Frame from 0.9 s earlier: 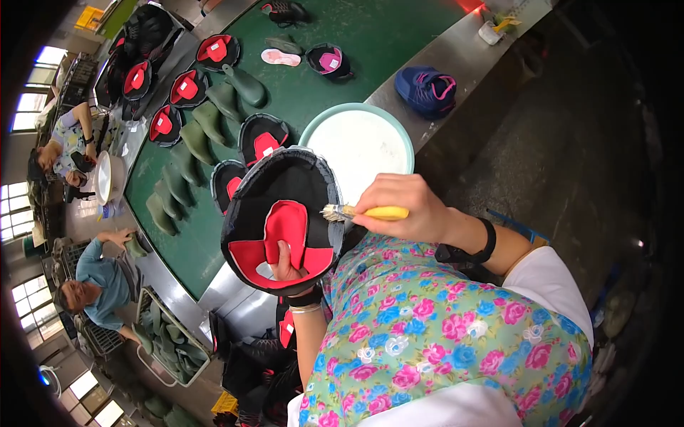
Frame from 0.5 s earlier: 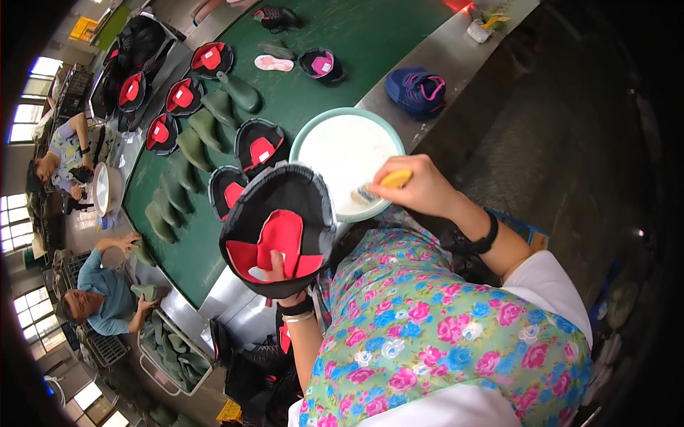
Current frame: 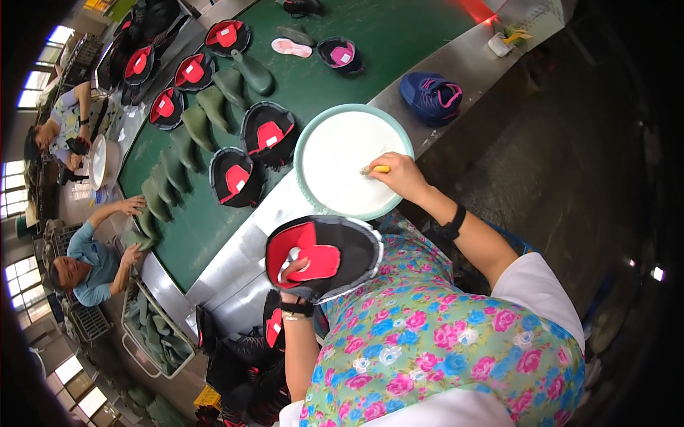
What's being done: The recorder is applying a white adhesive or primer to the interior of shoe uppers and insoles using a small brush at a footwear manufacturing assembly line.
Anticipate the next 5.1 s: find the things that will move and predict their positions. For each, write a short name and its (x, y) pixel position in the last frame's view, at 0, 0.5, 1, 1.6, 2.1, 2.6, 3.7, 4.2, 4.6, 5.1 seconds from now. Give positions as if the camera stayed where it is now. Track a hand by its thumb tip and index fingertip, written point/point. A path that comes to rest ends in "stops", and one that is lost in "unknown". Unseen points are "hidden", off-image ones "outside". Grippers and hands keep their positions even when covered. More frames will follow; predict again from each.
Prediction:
yellow-handled glue brush: (375, 170) (372, 207) (399, 183) (331, 185) (321, 186) (316, 222) (239, 299) (238, 298) (246, 288) (347, 188)
black shoe upper with red lining: (323, 257) (379, 250) (382, 251) (338, 253) (219, 247) (215, 206) (214, 197) stops
black shoe upper with red lining: (275, 321) (275, 321) (275, 321) (275, 321) (275, 321) (275, 321) (227, 261) (233, 250) (235, 259) (314, 279)
left hand: (302, 261)/(308, 250) (362, 241)/(363, 230) (363, 250)/(362, 239) (313, 256)/(312, 243) (227, 271)/(225, 260) (228, 223)/(225, 218) (214, 308)/(213, 298) (232, 296)/(224, 280) (239, 293)/(206, 286) (290, 299)/(282, 287)
right hand: (375, 176)/(375, 171) (383, 210)/(370, 200) (399, 190)/(398, 183) (320, 180)/(335, 181) (315, 171)/(322, 180) (308, 208)/(315, 214) (241, 304)/(224, 305) (242, 311)/(226, 305) (249, 297)/(232, 291) (340, 189)/(344, 186)

